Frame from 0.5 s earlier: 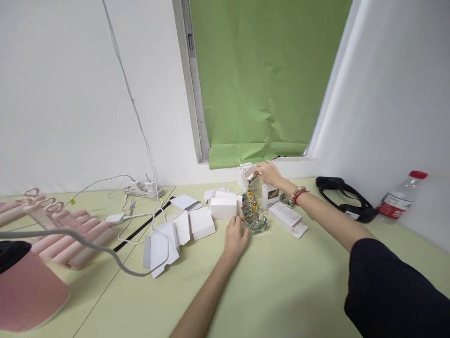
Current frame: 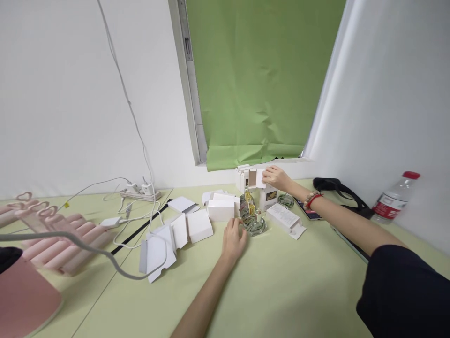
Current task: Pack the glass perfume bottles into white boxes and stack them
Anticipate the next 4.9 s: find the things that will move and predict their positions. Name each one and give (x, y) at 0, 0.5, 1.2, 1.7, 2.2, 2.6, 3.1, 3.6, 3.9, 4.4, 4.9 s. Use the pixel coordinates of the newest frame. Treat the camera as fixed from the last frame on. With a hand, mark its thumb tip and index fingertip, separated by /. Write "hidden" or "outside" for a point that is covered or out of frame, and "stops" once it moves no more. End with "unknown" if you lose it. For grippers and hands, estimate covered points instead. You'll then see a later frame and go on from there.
white printed perfume box: (244, 179) (244, 179) (246, 180) (250, 179) (253, 181) (263, 176) (256, 185) hidden hidden hidden hidden
white printed perfume box: hidden hidden hidden hidden hidden hidden (252, 157) (258, 180) (258, 194) stops
white printed perfume box: hidden hidden hidden hidden hidden (244, 177) (244, 177) (244, 177) (243, 177) (244, 172) (253, 165)
left hand: (242, 230)/(244, 225) (243, 230)/(245, 226) (243, 230)/(246, 226) (241, 227)/(243, 222) (245, 226)/(240, 209) (244, 228)/(245, 219) (243, 228)/(244, 219) (242, 229)/(243, 219) (242, 229)/(243, 219) (241, 227)/(240, 216) (242, 226)/(240, 214)
right hand: (262, 178)/(265, 182) (263, 169)/(263, 172) (254, 178)/(249, 173) (253, 173)/(249, 175) (256, 189)/(254, 194) (259, 166)/(257, 169) (260, 154)/(256, 154) (260, 167)/(257, 170) (250, 173)/(243, 166) (249, 173)/(249, 177) (261, 176)/(262, 180)

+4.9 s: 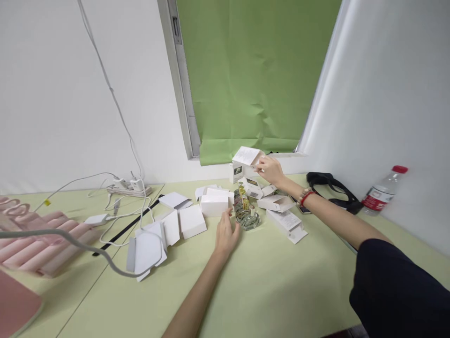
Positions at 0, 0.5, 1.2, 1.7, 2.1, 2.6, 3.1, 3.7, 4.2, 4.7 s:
plain white cardboard box: (214, 204) (214, 204) (214, 204) (216, 203) (213, 198) (219, 177) hidden hidden hidden hidden
white folded cardboard insert: (192, 222) (192, 222) (192, 222) (193, 222) (196, 220) (201, 229) (208, 237) (228, 244) (229, 244) (219, 244)
white folded cardboard insert: (171, 228) (171, 228) (171, 228) (171, 228) (171, 228) (171, 228) (171, 228) (171, 228) (171, 228) (186, 225)
white printed perfume box: (237, 172) (235, 172) (242, 161) hidden hidden hidden hidden hidden hidden hidden
left hand: (236, 222)/(234, 210) (237, 226)/(236, 213) (235, 224)/(234, 212) (212, 222)/(200, 212) (214, 224)/(206, 213) (224, 232)/(217, 221) (237, 238)/(228, 230) (260, 255)/(256, 252) (263, 258)/(259, 257) (253, 249)/(252, 245)
right hand: (255, 171)/(256, 175) (239, 172)/(233, 162) (245, 173)/(244, 175) (223, 212)/(215, 188) (218, 210)/(214, 190) (221, 190)/(219, 166) unknown

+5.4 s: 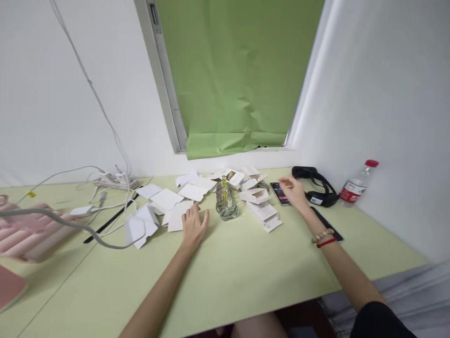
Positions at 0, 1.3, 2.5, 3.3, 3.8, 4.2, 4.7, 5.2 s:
round glass perfume bottle: hidden (265, 185) (264, 186) (263, 206) (260, 215) (266, 226) stops
small spray pump: hidden hidden hidden hidden hidden hidden (266, 201) (268, 212)
white folded cardboard insert: (179, 216) (188, 213) stops
white printed perfume box: (255, 195) (250, 187) (271, 181) stops
left hand: (206, 212)/(202, 205) (261, 178)/(259, 173) (268, 224)/(271, 220) (262, 220)/(254, 203) (262, 220)/(256, 213) (271, 229)/(263, 223) (271, 228)/(262, 216) (270, 226)/(265, 223)
right hand: (281, 184)/(278, 182) (263, 207)/(262, 209) (264, 189)/(267, 181) (267, 205)/(263, 199) (263, 216)/(258, 211) (268, 203)/(265, 195) (268, 201)/(265, 200) (268, 210)/(266, 209)

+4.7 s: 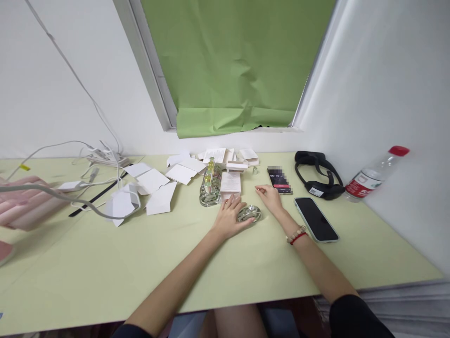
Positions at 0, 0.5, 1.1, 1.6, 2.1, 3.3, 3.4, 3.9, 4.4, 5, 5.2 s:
small spray pump: (256, 189) (251, 203) (251, 209) (249, 208) (249, 210) (251, 209) stops
left hand: (253, 220)/(247, 206) (251, 219)/(247, 214) (251, 218)/(248, 216) (251, 218)/(247, 217) (251, 218)/(247, 217) (251, 218)/(249, 214) (251, 218)/(248, 215) (251, 218)/(250, 212) stops
right hand: (258, 190)/(255, 188) (251, 202)/(249, 199) (251, 208)/(253, 206) (249, 212)/(249, 208) (250, 213)/(251, 207) (252, 210)/(249, 205) (252, 211)/(250, 206) (252, 205)/(247, 204) stops

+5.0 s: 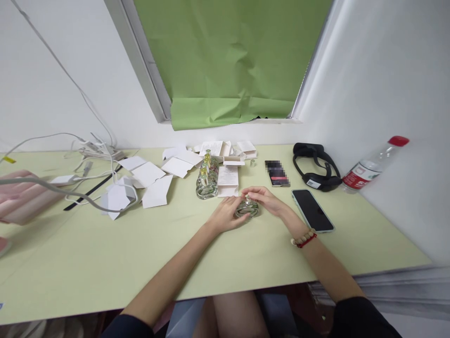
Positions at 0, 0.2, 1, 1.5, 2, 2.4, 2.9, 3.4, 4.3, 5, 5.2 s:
clear perfume cap: (252, 163) (252, 163) (252, 163) (252, 163) (252, 163) (252, 163) (252, 163) (251, 164) (252, 186) (247, 199) (246, 200)
right hand: (248, 196)/(242, 193) (247, 199)/(243, 193) (248, 196)/(244, 191) (247, 198)/(243, 193) (246, 198)/(243, 193) (247, 194)/(241, 191) (249, 190)/(246, 187) (250, 179)/(251, 164) (254, 181)/(252, 181) (246, 197)/(246, 198) (247, 198)/(243, 194)

